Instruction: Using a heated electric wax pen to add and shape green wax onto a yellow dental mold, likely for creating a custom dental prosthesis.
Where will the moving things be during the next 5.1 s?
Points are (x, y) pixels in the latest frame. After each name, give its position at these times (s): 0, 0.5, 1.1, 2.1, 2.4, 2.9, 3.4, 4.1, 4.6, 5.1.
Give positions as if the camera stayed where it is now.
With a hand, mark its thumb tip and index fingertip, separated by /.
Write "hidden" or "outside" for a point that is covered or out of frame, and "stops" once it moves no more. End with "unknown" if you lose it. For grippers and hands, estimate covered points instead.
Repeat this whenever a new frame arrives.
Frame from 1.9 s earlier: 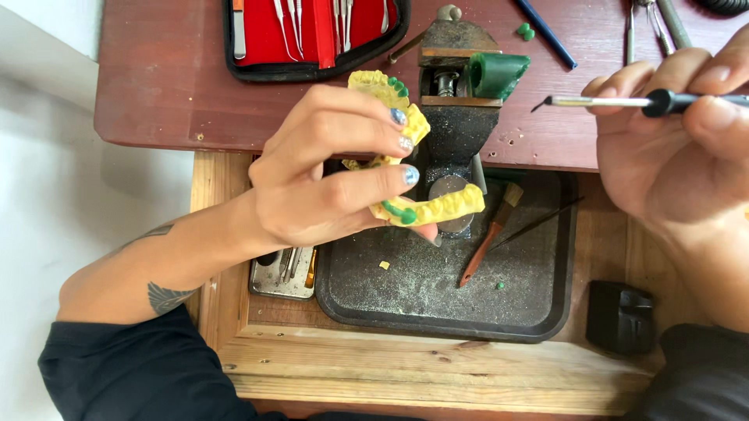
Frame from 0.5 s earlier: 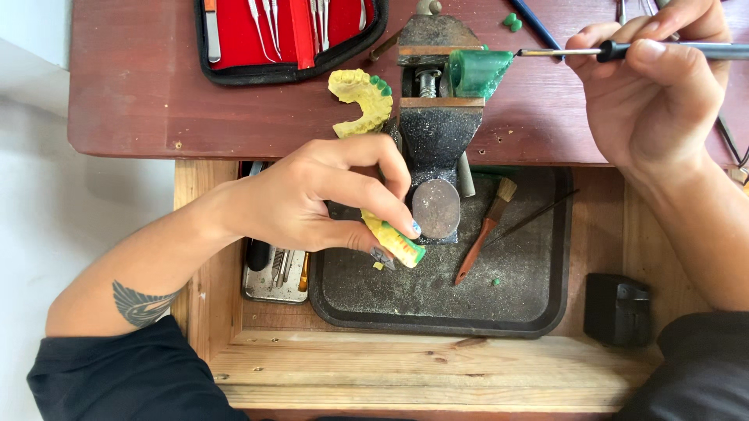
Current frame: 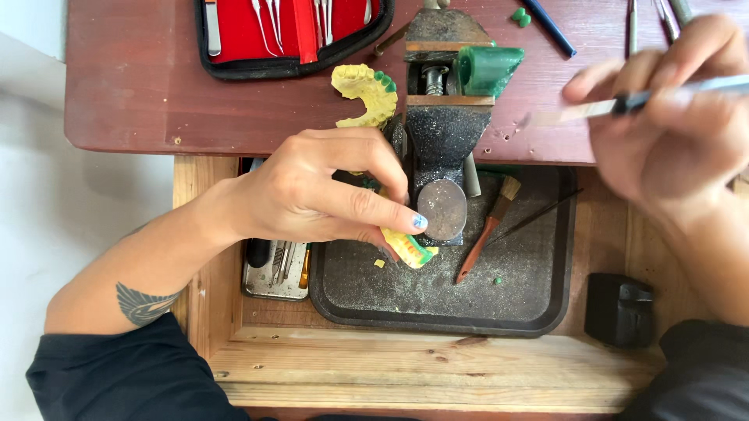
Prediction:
black electric wax pen: (650, 99) (556, 171) (543, 168) (542, 165) (543, 163) (542, 163) (541, 164) (542, 161) (558, 151) (628, 65)
left hand: (402, 249)/(420, 225) (394, 243)/(412, 223) (391, 240)/(414, 222) stops
right hand: (657, 95)/(671, 77) (537, 191)/(538, 168) (525, 187)/(530, 165) (519, 185)/(528, 163) (519, 185)/(528, 163) (518, 181)/(526, 162) (517, 185)/(526, 163) (520, 178)/(529, 160) (540, 168)/(547, 148) (625, 62)/(630, 64)

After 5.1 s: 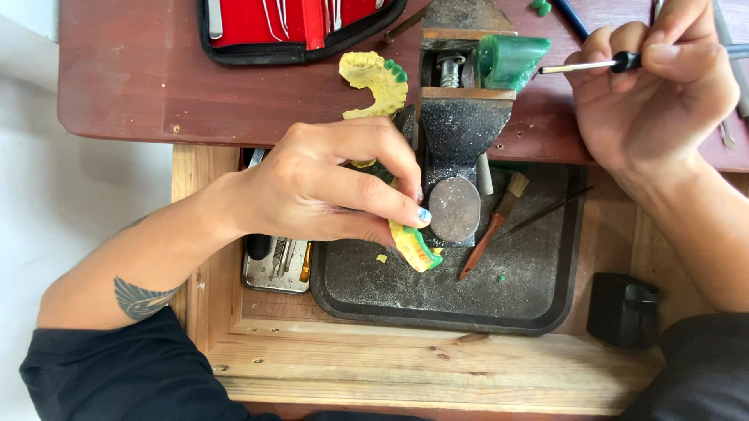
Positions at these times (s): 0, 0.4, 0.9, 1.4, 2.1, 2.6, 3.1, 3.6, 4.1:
black electric wax pen: (655, 58) (657, 57) (656, 56) (657, 56) (657, 56) (622, 161) (571, 179) stops
left hand: (397, 240)/(422, 222) (399, 241)/(423, 222) (399, 241)/(423, 222) (398, 242)/(421, 222) (397, 242)/(421, 224) (396, 243)/(415, 236) stops
right hand: (653, 56)/(658, 58) (652, 56)/(656, 57) (648, 53)/(657, 53) (650, 54)/(657, 51) (647, 52)/(655, 50) (619, 166)/(619, 146) (533, 199)/(549, 180) (528, 196)/(543, 179) (538, 191)/(549, 174)

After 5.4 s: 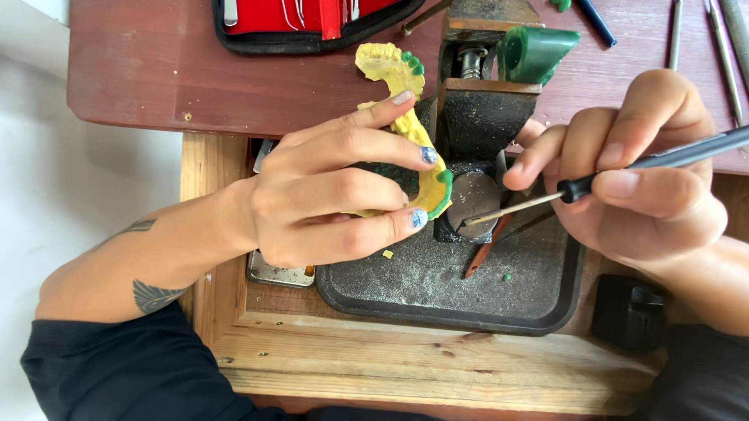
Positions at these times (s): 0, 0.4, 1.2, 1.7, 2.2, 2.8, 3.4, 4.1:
black electric wax pen: (614, 178) (599, 179) (593, 171) stops
left hand: (408, 212)/(407, 223) (412, 209)/(397, 223) (409, 209)/(384, 228) stops
right hand: (607, 188)/(620, 168) (588, 188)/(605, 167) (584, 169)/(601, 153) (581, 172)/(603, 153) (582, 172)/(600, 152) (582, 170)/(598, 151) (578, 169)/(598, 149) (585, 168)/(600, 149)

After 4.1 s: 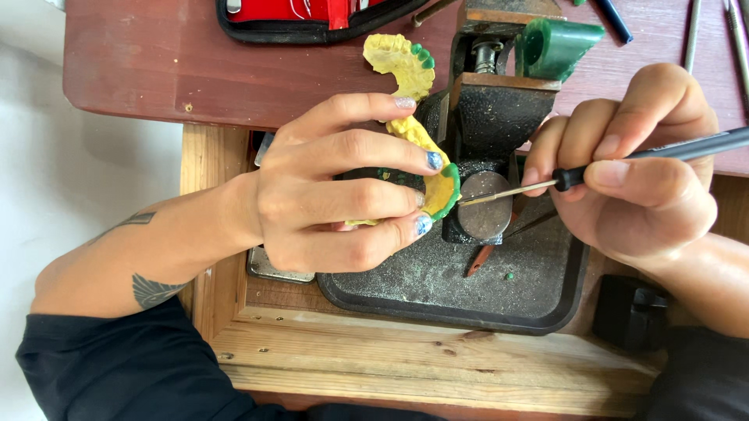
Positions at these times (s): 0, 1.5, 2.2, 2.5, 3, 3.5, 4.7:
yellow dental mold: (434, 185) (429, 222) (409, 206) (387, 197) (385, 227) (369, 213) (455, 271)
black electric wax pen: (612, 168) (706, 75) (704, 73) (703, 78) (652, 163) (687, 158) (696, 300)
green wax tooth pattern: (452, 192) (444, 230) (423, 217) (399, 203) (400, 235) (386, 206) (490, 276)
left hand: (423, 215)/(397, 229) (418, 239)/(440, 209) (391, 277)/(420, 195) (393, 248)/(410, 176) (378, 273)/(423, 206) (376, 253)/(412, 203) (492, 281)/(472, 269)
right hand: (602, 169)/(619, 150) (714, 69)/(730, 63) (709, 72)/(726, 63) (714, 75)/(728, 68) (664, 175)/(678, 136) (696, 170)/(707, 142) (514, 303)/(654, 298)

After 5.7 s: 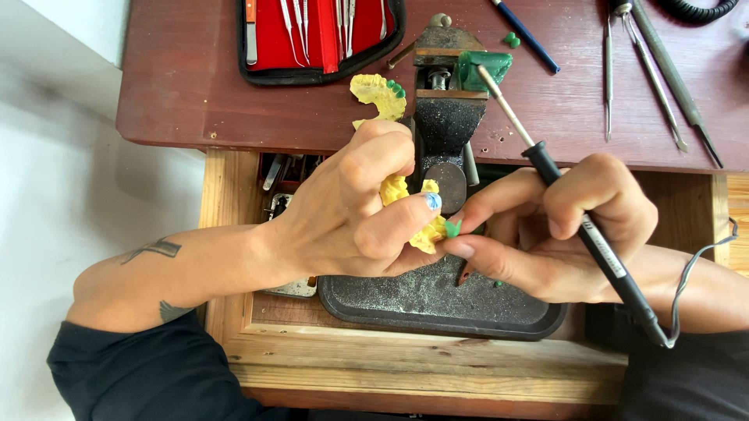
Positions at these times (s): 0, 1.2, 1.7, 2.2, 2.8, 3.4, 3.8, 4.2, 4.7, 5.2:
yellow dental mold: (419, 220) (404, 205) (411, 204) (417, 231) (422, 214) (427, 207) (436, 204) (434, 208) (418, 196) (426, 171)
black electric wax pen: (579, 216) (607, 197) (597, 201) (631, 193) (593, 183) (588, 189) (584, 192) (569, 200) (689, 101) (626, 92)
green wax tooth pattern: (452, 228) hidden hidden (462, 230) (443, 217) (446, 206) (456, 207) (453, 220) (430, 211) (439, 175)
left hand: (446, 248)/(424, 205) (432, 267)/(469, 235) (427, 274)/(459, 244) (453, 277)/(438, 221) (440, 181)/(450, 167) (448, 159)/(463, 152) (444, 167)/(454, 172) (410, 183)/(430, 205) (388, 213)/(386, 216) (417, 193)/(418, 198)
right hand: (464, 254)/(559, 221) (481, 251)/(598, 202) (484, 265)/(581, 202) (486, 259)/(609, 221) (477, 239)/(574, 196) (470, 224)/(563, 211) (471, 219)/(561, 229) (465, 231)/(549, 243) (730, 146)/(693, 106) (619, 104)/(625, 85)

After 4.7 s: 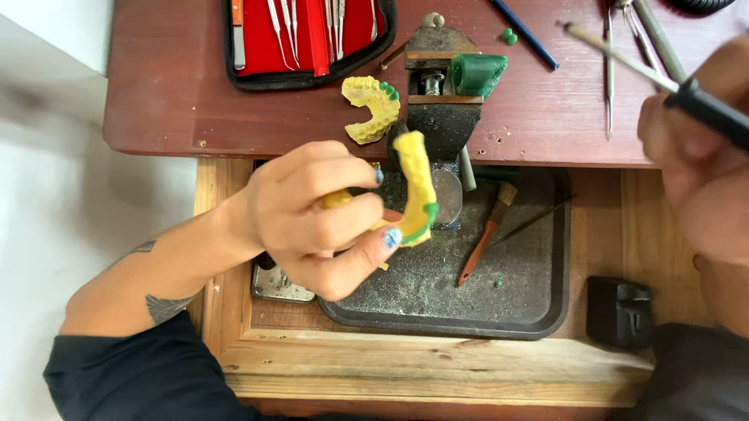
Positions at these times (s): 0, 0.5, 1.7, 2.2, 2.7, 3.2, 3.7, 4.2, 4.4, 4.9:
yellow dental mold: (412, 208) (420, 181) (415, 192) (412, 196) (406, 195) stops
black electric wax pen: (696, 103) (629, 90) (614, 84) (582, 147) (567, 167) (559, 174) stops
green wax tooth pattern: (425, 223) (434, 185) (433, 200) (433, 203) (431, 199) stops
left hand: (381, 226)/(379, 230) (411, 204)/(412, 209) (416, 207)/(406, 216) (422, 208)/(410, 218) (409, 214)/(410, 219) (413, 214)/(406, 216) (407, 212)/(404, 217) (408, 212)/(404, 215) (411, 211)/(404, 216) (404, 215)/(404, 217)
right hand: (741, 151)/(701, 107) (621, 101)/(628, 82) (607, 79)/(619, 78) (586, 169)/(587, 134) (568, 173)/(567, 157) (561, 174)/(567, 163) (554, 175)/(561, 163) stops

